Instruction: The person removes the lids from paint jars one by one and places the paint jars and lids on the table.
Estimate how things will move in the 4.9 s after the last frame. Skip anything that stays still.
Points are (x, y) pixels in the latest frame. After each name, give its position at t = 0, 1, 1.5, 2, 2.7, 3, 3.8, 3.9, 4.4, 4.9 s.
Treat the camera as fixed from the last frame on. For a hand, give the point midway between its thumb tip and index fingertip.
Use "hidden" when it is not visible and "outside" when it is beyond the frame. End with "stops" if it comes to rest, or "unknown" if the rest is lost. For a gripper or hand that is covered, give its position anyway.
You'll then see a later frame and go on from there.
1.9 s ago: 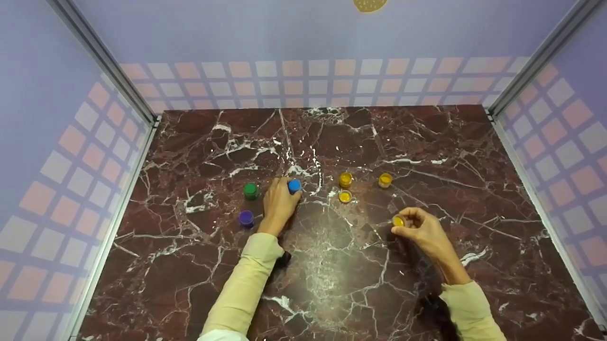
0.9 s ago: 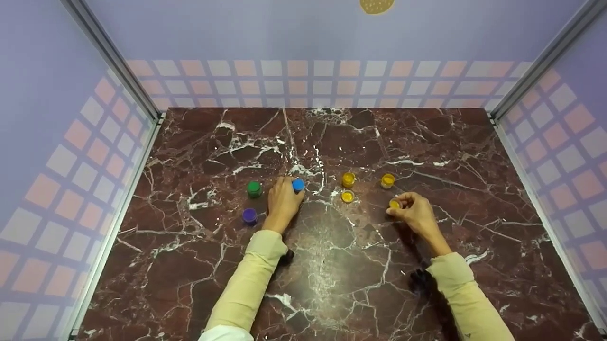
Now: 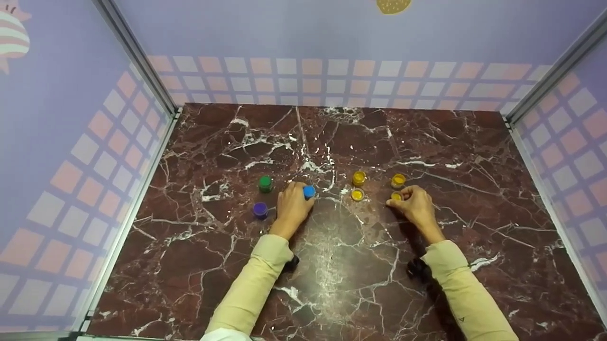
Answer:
blue paint jar: (309, 195) (312, 207) (313, 212) (316, 218) (324, 227) (328, 229) (339, 236) (340, 237) hidden hidden
blue paint jar lid: (309, 191) (311, 203) (314, 208) (317, 214) (326, 223) (329, 226) (342, 233) (344, 234) (352, 239) (355, 242)
left hand: (307, 189) (309, 201) (312, 207) (315, 213) (323, 221) (327, 224) (338, 233) (339, 233) (343, 240) (348, 241)
right hand: (391, 196) (391, 195) (396, 199) (394, 204) (376, 218) (365, 224) (346, 231) (346, 232) (347, 235) (351, 238)

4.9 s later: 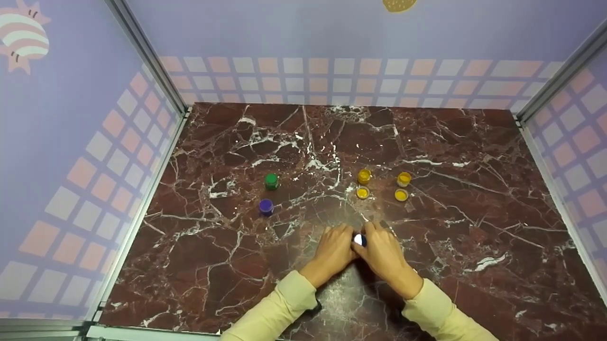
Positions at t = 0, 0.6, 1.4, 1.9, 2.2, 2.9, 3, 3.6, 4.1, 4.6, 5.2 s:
right hand: (356, 235) (356, 236) (352, 238) (351, 239) (352, 242) (362, 229) (365, 221) (354, 235) (354, 238) stops

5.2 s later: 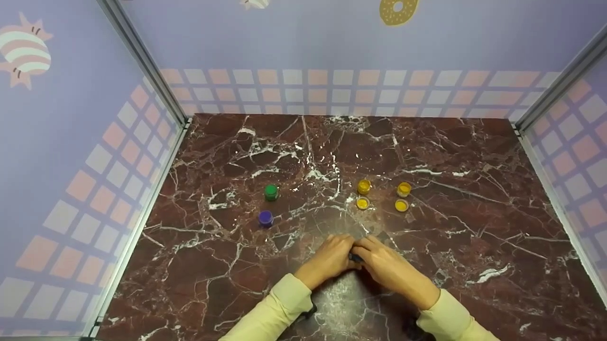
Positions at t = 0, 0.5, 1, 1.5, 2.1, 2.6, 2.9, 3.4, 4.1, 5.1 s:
right hand: (352, 254) (355, 257) (367, 229) (354, 243) (352, 247) (352, 249) (352, 251) (351, 253) (363, 232) (352, 248)

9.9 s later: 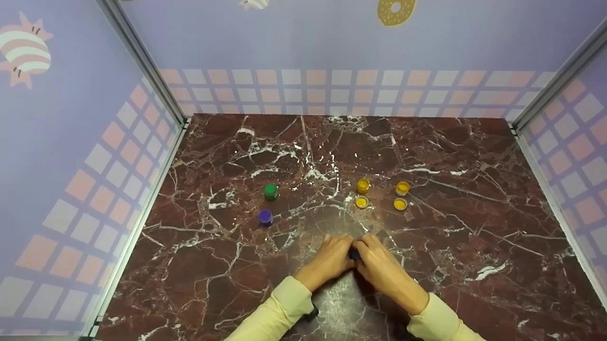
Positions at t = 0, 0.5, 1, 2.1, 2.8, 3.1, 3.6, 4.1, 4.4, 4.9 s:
blue paint jar: hidden hidden (357, 254) (359, 254) (361, 253) (364, 251) (373, 246) (385, 239) (389, 235) (397, 227)
blue paint jar lid: (355, 254) (356, 257) (367, 250) (404, 240) (413, 240) (418, 241) (431, 242) (438, 244) stops
left hand: (351, 251) (355, 251) (356, 252) (356, 251) (359, 250) (362, 248) (371, 242) (381, 236) (386, 231) (393, 223)
right hand: (354, 250) (353, 250) (360, 245) (399, 235) (411, 237) (416, 237) (427, 237) (434, 239) (434, 241) (436, 243)

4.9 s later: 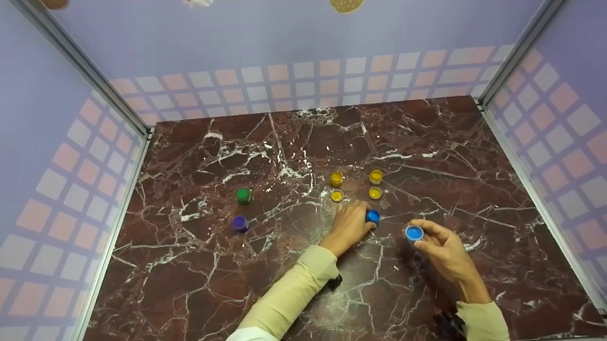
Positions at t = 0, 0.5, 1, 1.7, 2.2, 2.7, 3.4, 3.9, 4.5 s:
blue paint jar: (373, 217) (375, 210) stops
blue paint jar lid: (414, 233) (413, 234) (413, 233) (411, 232) (409, 234) (407, 234) (404, 231) (403, 229) (398, 227)
left hand: (369, 213) (372, 207) (373, 207) (375, 205) (376, 205) (373, 206) (357, 210) (338, 212) (306, 217)
right hand: (410, 230) (409, 231) (408, 231) (408, 230) (405, 231) (402, 231) (397, 227) (396, 227) (391, 225)

